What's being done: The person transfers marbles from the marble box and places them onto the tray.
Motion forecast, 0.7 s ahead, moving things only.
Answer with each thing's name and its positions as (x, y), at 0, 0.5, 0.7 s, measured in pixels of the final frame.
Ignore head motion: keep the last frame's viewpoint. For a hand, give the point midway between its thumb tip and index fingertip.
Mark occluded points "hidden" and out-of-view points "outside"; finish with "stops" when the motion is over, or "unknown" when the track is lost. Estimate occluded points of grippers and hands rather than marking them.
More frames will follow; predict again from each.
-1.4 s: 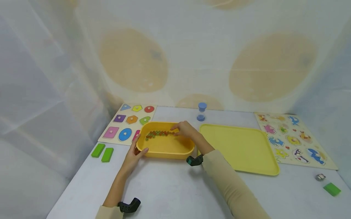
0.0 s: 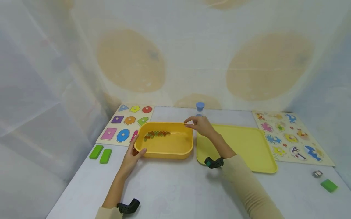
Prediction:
reddish glass marble: (185, 124) (223, 135) hidden
right hand: (186, 125) (222, 134) (220, 131)

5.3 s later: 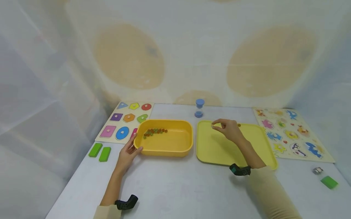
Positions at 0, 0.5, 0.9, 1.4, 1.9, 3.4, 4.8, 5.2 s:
greenish glass marble: (212, 126) (231, 136) stops
red glass marble: hidden hidden (167, 131) (167, 131) (166, 133) hidden (239, 125) (239, 125)
red glass marble: hidden hidden hidden hidden hidden (164, 130) (165, 132) (181, 121)
right hand: (213, 126) (227, 134) (188, 123) (167, 129) (167, 133) (202, 123) (166, 133) (182, 123)

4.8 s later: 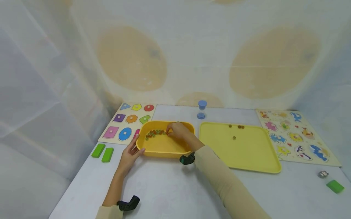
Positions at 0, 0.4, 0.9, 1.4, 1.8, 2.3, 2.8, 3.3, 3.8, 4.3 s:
red glass marble: (167, 134) (183, 123) (224, 136) (231, 133) (239, 129) stops
green glass marble: hidden (165, 132) (165, 132) (165, 132) (165, 132) (165, 132) (167, 132) (208, 127) (230, 136) (233, 130)
right hand: (168, 134) (184, 124) (222, 135) (205, 128) (171, 126) (166, 131) (167, 132) (207, 128) (228, 135) (186, 122)

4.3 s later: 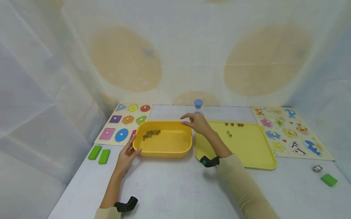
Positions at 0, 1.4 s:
right hand: (182, 121) (148, 137)

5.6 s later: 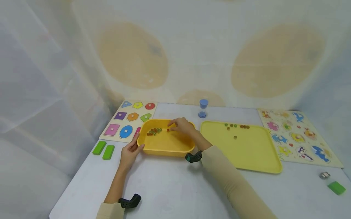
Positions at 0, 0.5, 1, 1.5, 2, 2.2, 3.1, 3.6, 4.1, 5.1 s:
red glass marble: (168, 130) (168, 131) (191, 122) (228, 134) (232, 128) (233, 126) stops
pale green glass marble: hidden hidden hidden hidden hidden hidden (157, 133) (164, 130) (224, 131) (230, 127)
right hand: (170, 128) (169, 132) (191, 124) (228, 134) (202, 121) (179, 121) (156, 135) (165, 130) (224, 132) (168, 124)

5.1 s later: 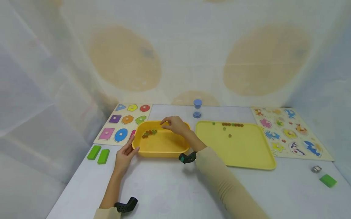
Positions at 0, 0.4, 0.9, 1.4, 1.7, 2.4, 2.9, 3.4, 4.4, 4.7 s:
green glass marble: hidden (155, 132) (156, 133) (198, 121) (222, 130) (225, 125) stops
amber glass marble: hidden hidden hidden hidden hidden hidden hidden (148, 136) (222, 132) (226, 134)
right hand: (163, 126) (156, 132) (157, 134) (198, 122) (222, 130) (182, 123) (151, 133) (147, 137) (221, 133) (224, 133)

